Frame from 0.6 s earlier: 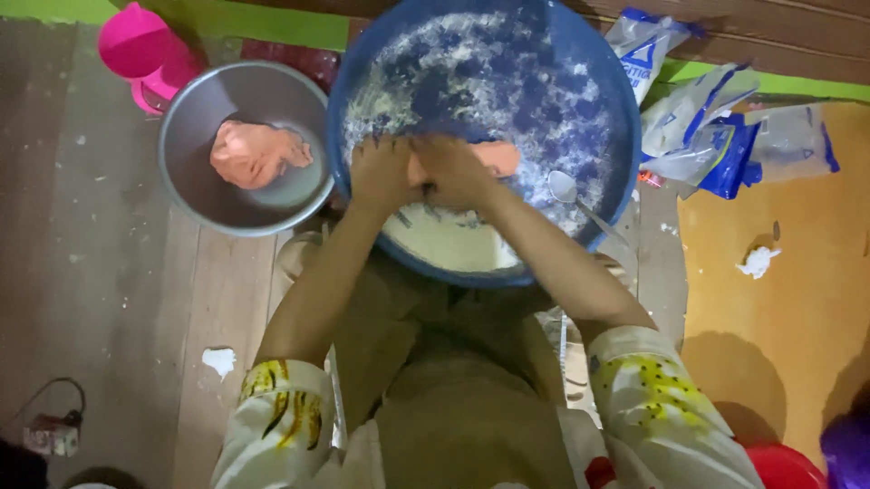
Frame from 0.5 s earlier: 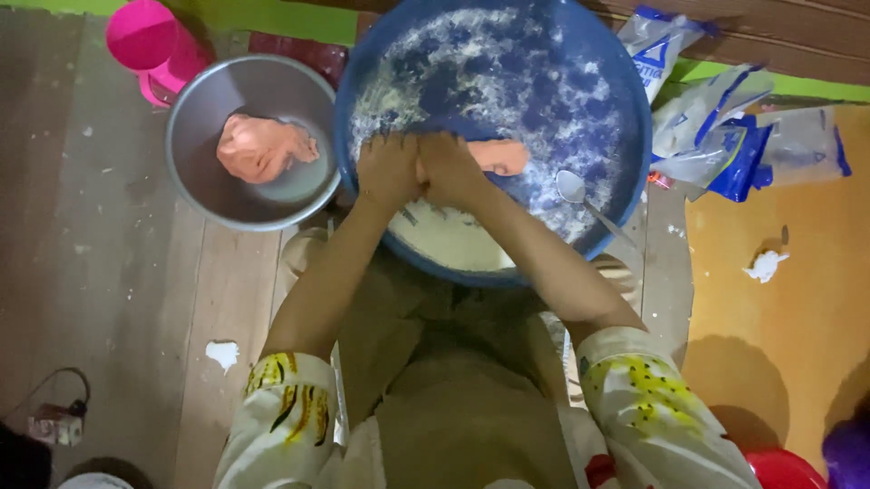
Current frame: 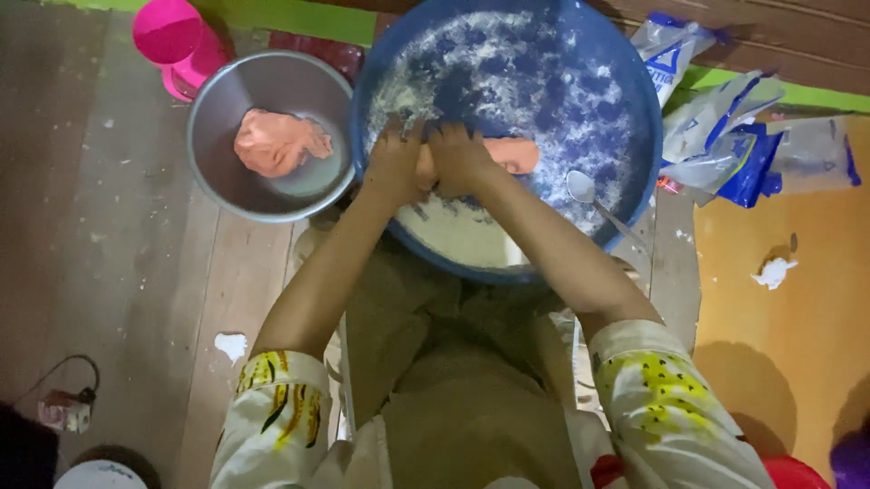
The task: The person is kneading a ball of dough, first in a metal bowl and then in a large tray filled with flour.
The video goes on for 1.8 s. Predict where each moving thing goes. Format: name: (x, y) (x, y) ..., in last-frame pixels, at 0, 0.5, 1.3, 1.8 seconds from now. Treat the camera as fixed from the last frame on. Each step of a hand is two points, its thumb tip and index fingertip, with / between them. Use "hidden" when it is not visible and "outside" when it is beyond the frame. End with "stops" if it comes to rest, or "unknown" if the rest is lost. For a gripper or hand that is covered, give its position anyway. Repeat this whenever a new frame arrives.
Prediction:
left hand: (431, 196)/(422, 122) (418, 182)/(409, 149) (466, 182)/(460, 123) (481, 180)/(485, 123)
right hand: (427, 188)/(425, 132) (444, 182)/(442, 162) (505, 172)/(506, 141) (503, 172)/(515, 163)

